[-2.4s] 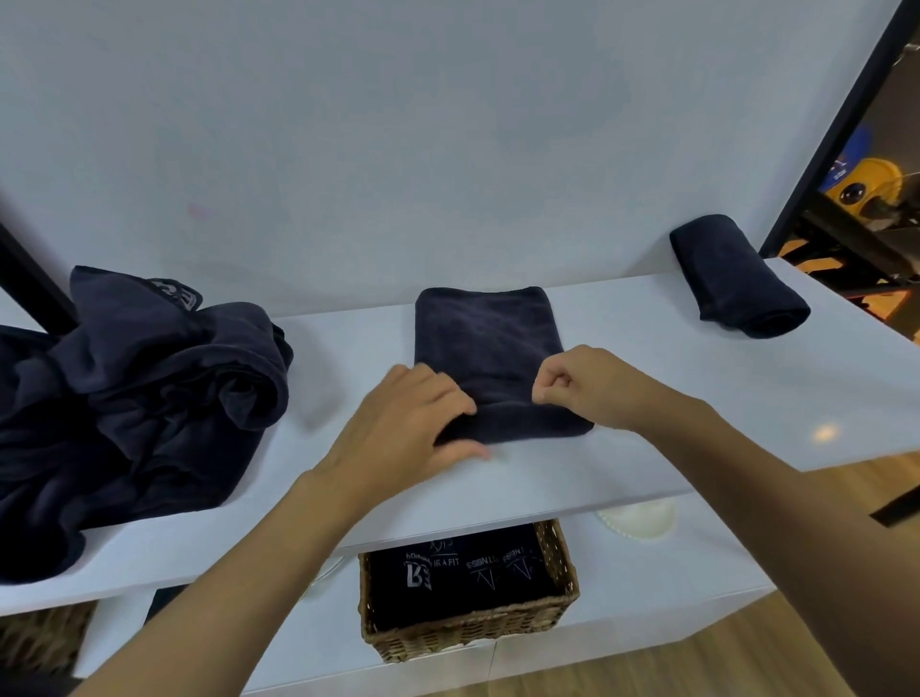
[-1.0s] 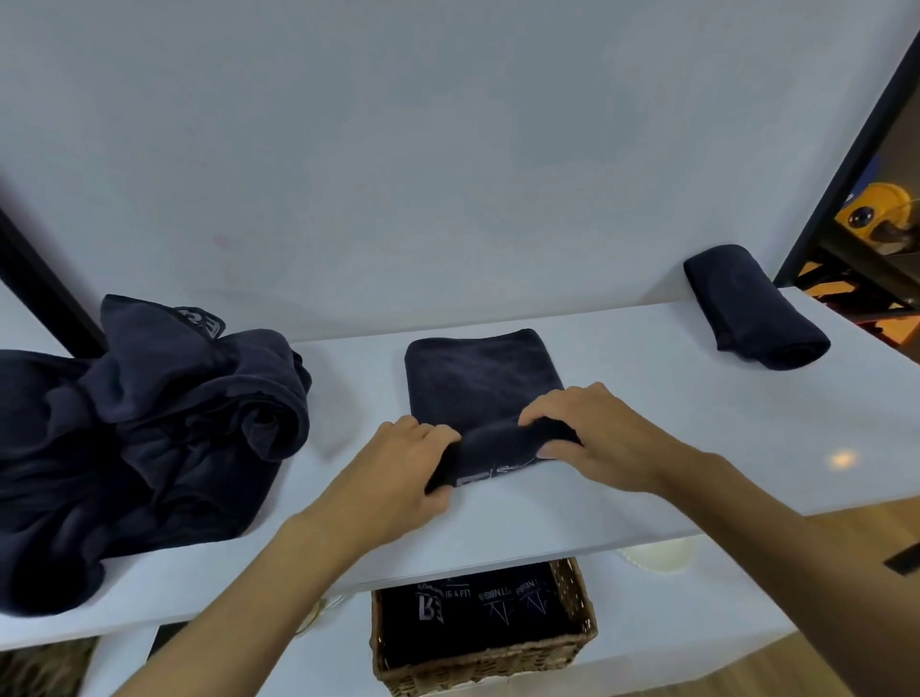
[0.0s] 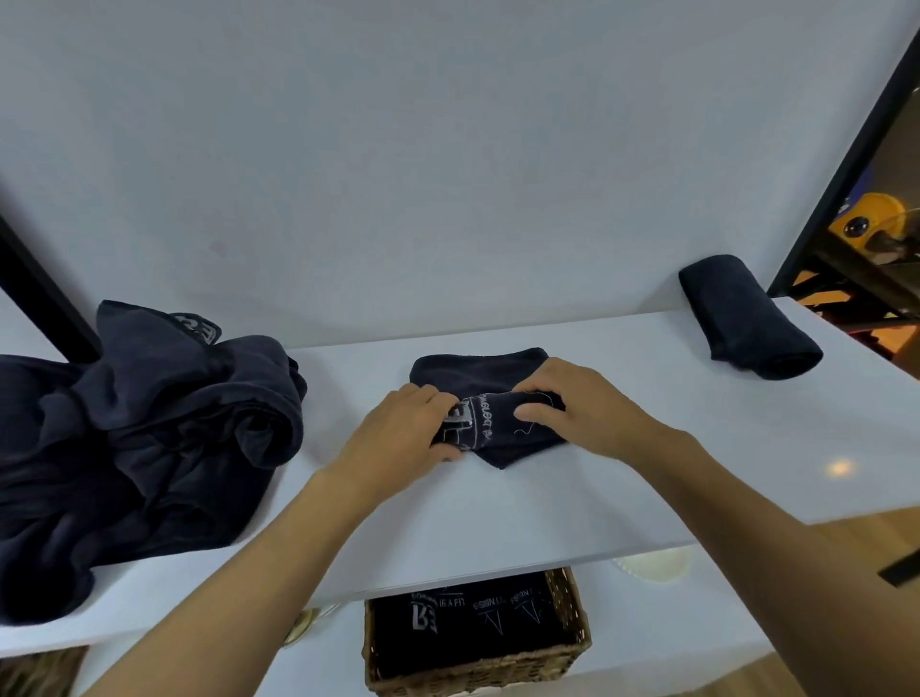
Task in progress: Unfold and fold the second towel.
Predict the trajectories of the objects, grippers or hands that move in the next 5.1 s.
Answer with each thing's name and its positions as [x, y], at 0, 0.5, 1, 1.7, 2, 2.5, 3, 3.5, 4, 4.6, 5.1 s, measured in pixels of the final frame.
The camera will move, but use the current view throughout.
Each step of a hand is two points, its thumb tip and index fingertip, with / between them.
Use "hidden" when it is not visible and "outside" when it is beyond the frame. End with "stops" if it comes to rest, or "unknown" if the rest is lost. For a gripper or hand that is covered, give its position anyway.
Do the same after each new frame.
navy towel with white logo: [486, 410] [485, 409] [466, 239] [465, 434] [463, 445] [447, 435] [442, 401] [489, 384] [691, 303] [700, 308] [698, 308]
left hand: [462, 443]/[459, 405] [465, 444]/[457, 418] [418, 222]/[412, 209] [453, 507]/[438, 451] [455, 503]/[452, 443] [425, 411]/[417, 426] [424, 412]/[411, 410] [421, 327]/[422, 334] [654, 299]/[657, 297] [665, 313]/[662, 309] [685, 328]/[664, 338]
right hand: [519, 406]/[514, 402] [505, 437]/[501, 396] [515, 208]/[490, 162] [511, 491]/[495, 443] [511, 478]/[489, 445] [492, 459]/[485, 422] [475, 396]/[468, 368] [503, 392]/[512, 379] [701, 291]/[696, 308] [702, 303]/[713, 298] [700, 304]/[710, 288]

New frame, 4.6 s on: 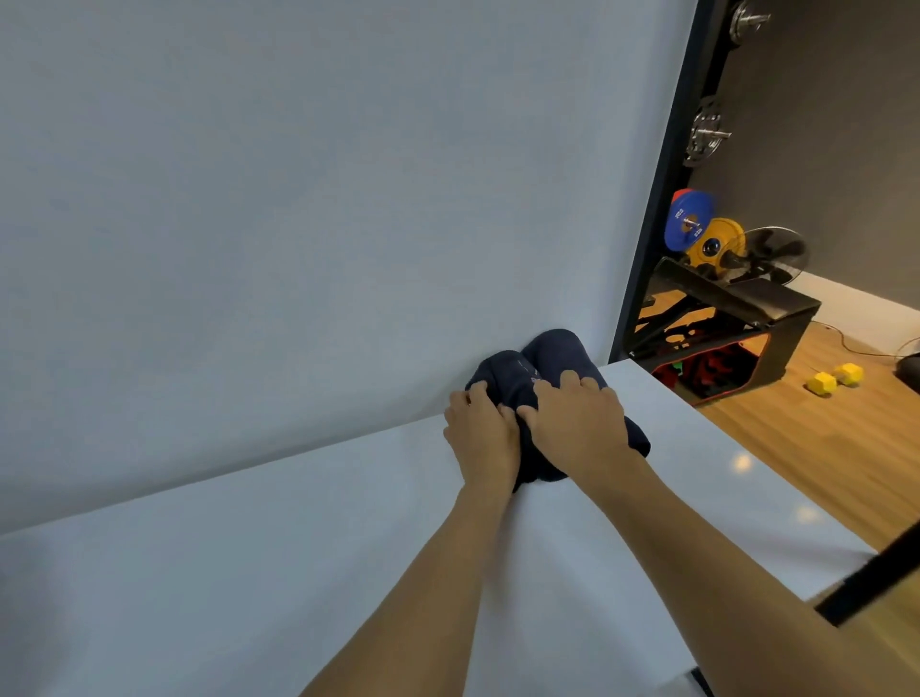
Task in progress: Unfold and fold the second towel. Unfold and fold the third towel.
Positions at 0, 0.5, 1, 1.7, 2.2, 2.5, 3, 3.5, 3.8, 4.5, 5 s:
navy towel with white logo: [517, 410] [513, 411] [458, 455] stops
navy towel with white logo: outside outside outside outside [91, 463] [169, 401] [316, 380] [353, 404] [354, 407] [320, 398] [311, 409]
left hand: [493, 409]/[492, 402] [509, 430]/[501, 433] [386, 462]/[394, 459] outside outside outside [41, 299]/[12, 345] [23, 348]/[30, 312] [51, 297]/[109, 265] outside outside
right hand: [525, 398]/[541, 385] [522, 400]/[535, 376] [388, 443]/[366, 408] outside outside outside [113, 174]/[135, 199] [191, 173]/[215, 191] [186, 198]/[175, 196] [296, 350]/[299, 368] [145, 177]/[154, 196]

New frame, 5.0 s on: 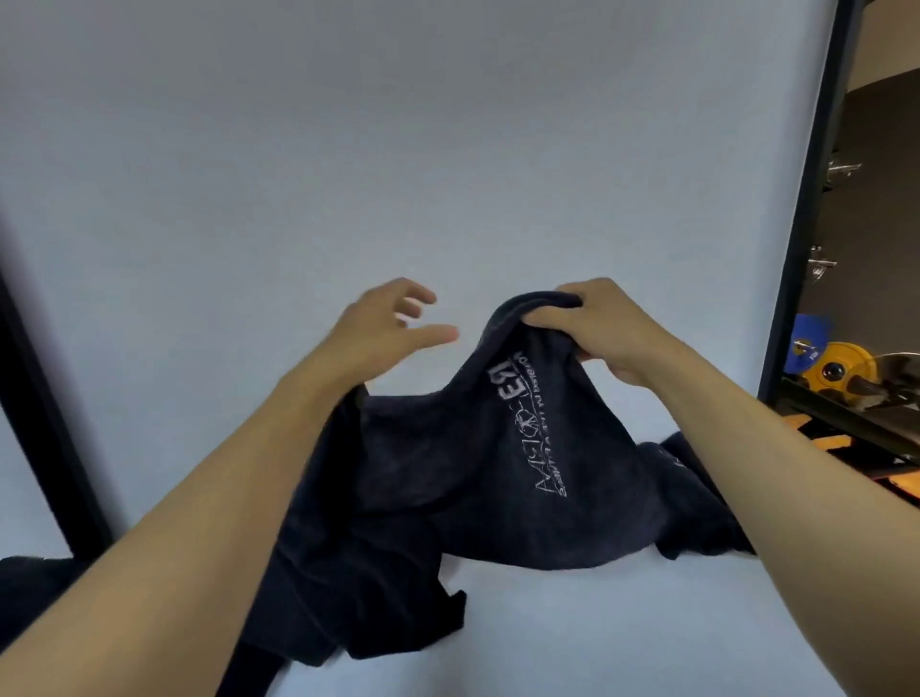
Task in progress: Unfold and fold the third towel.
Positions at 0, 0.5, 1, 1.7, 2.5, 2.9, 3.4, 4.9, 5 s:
navy towel with white logo: [489, 474] [445, 454] [450, 434] [512, 249] [536, 530] [503, 561] [502, 593] [531, 659] [529, 653]
left hand: [451, 335]/[432, 313] [476, 249]/[460, 270] [366, 265]/[360, 267] outside [281, 382]/[285, 406] [342, 450]/[334, 462] [484, 644]/[459, 596] [403, 570]/[394, 551] [400, 573]/[391, 566]
right hand: [527, 317]/[527, 325] [533, 416]/[540, 426] [616, 339]/[645, 342] outside [764, 342]/[741, 361] [609, 414]/[614, 426] [533, 556]/[532, 534] [597, 528]/[602, 523] [597, 527]/[602, 523]

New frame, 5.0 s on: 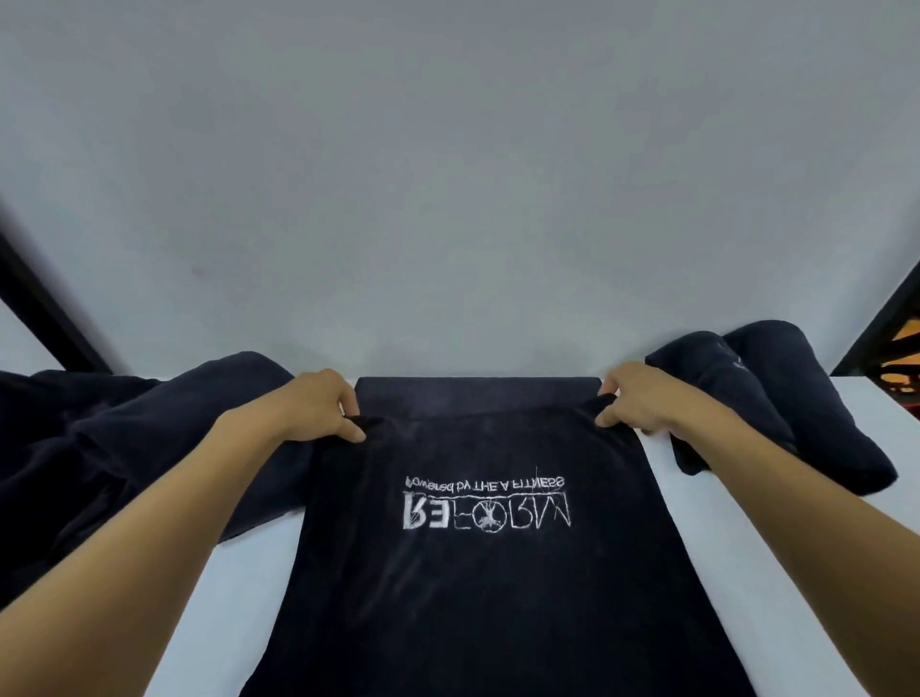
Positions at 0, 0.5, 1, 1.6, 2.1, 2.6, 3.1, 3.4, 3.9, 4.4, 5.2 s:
navy towel with white logo: [489, 539] [490, 477] [479, 484] [476, 484] [484, 481] [489, 478] [487, 542] [476, 594] [488, 581] [495, 512] [488, 494]
crumpled navy towel: [180, 427] [180, 427] [163, 434] [152, 442] stops
left hand: [363, 437]/[355, 428] [371, 353]/[361, 343] [310, 419]/[302, 435] [411, 515]/[409, 467] [369, 410]/[356, 422] [422, 521]/[392, 512] [343, 694]/[348, 659] outside [361, 466]/[350, 423] [380, 357]/[381, 366] [395, 356]/[388, 344]
right hand: [606, 423]/[615, 419] [603, 352]/[603, 340] [526, 440]/[525, 407] [533, 452]/[527, 416] [589, 437]/[620, 455] [576, 512]/[601, 512] [688, 647]/[670, 653] outside [614, 441]/[613, 413] [613, 348]/[610, 357] [579, 355]/[588, 351]

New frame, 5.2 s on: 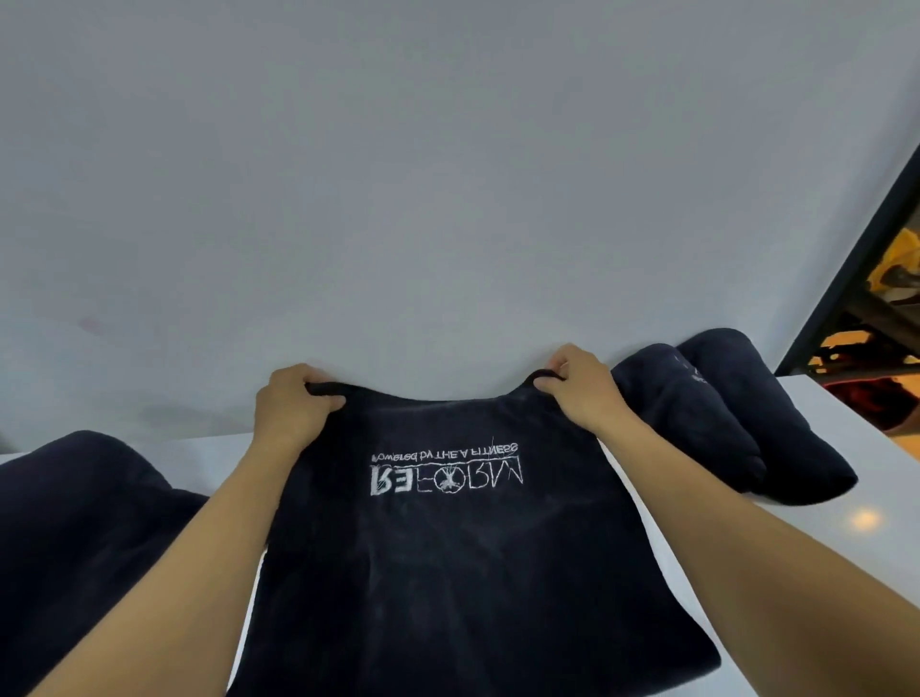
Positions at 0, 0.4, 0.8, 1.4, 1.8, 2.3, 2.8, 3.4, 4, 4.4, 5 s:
navy towel with white logo: [457, 543] [454, 551] [460, 556] [462, 522] [420, 244] outside [474, 542] [480, 547] [470, 613] [472, 659] [468, 671]
left hand: [340, 399]/[332, 386] [318, 417]/[297, 408] [315, 444]/[299, 444] [318, 397]/[325, 382] [142, 141]/[121, 109] outside [307, 465]/[313, 443] [410, 664]/[405, 567] [428, 620]/[419, 546] outside/[485, 662] outside
right hand: [539, 379]/[548, 375] [566, 397]/[571, 400] [561, 414]/[563, 426] [538, 321]/[539, 303] [703, 96]/[712, 38] outside [624, 441]/[624, 423] [532, 463]/[543, 438] [599, 635]/[593, 540] outside outside

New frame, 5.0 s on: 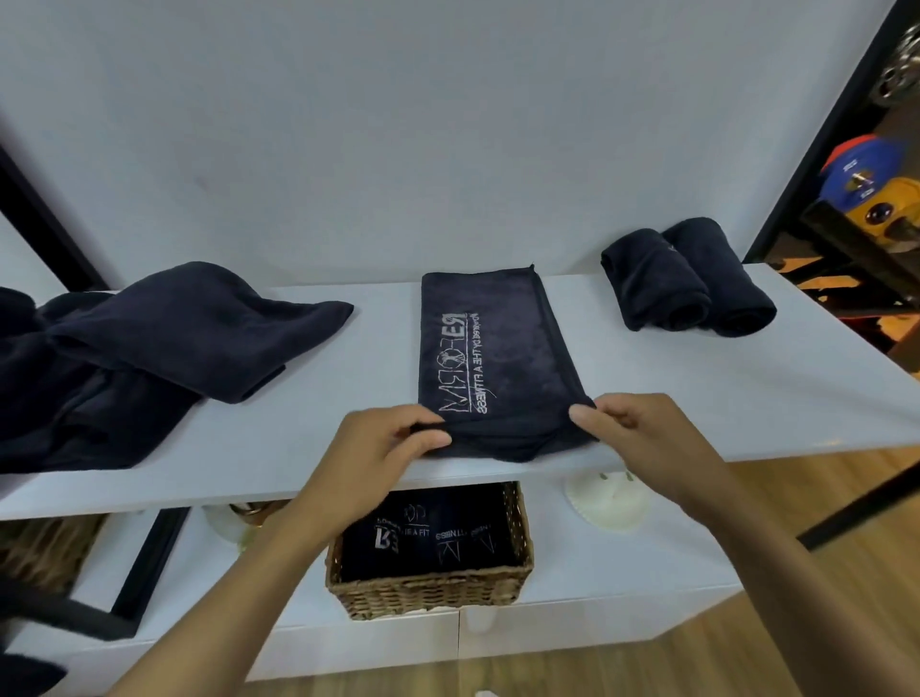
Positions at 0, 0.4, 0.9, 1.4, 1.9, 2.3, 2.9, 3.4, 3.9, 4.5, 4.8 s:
navy towel with white logo: [496, 366] [493, 359] [497, 353] [496, 348] [499, 348] [507, 333] [504, 321] [505, 339] [506, 315] [547, 279] [588, 258]
left hand: [447, 433]/[454, 428] [449, 400]/[449, 398] [469, 440]/[455, 419] [459, 378]/[457, 378] [467, 366]/[444, 384] [478, 383]/[473, 340] [482, 293]/[479, 298] [487, 334]/[483, 338] [492, 342]/[481, 299] [554, 276]/[528, 270] [589, 269]/[570, 251]
right hand: [569, 415]/[615, 445] [540, 428]/[528, 416] [522, 406]/[498, 397] [530, 420]/[518, 388] [526, 363]/[518, 357] [528, 354]/[525, 348] [522, 313]/[522, 297] [526, 329]/[522, 322] [516, 318]/[516, 281] [558, 273]/[582, 256] [602, 257]/[614, 256]

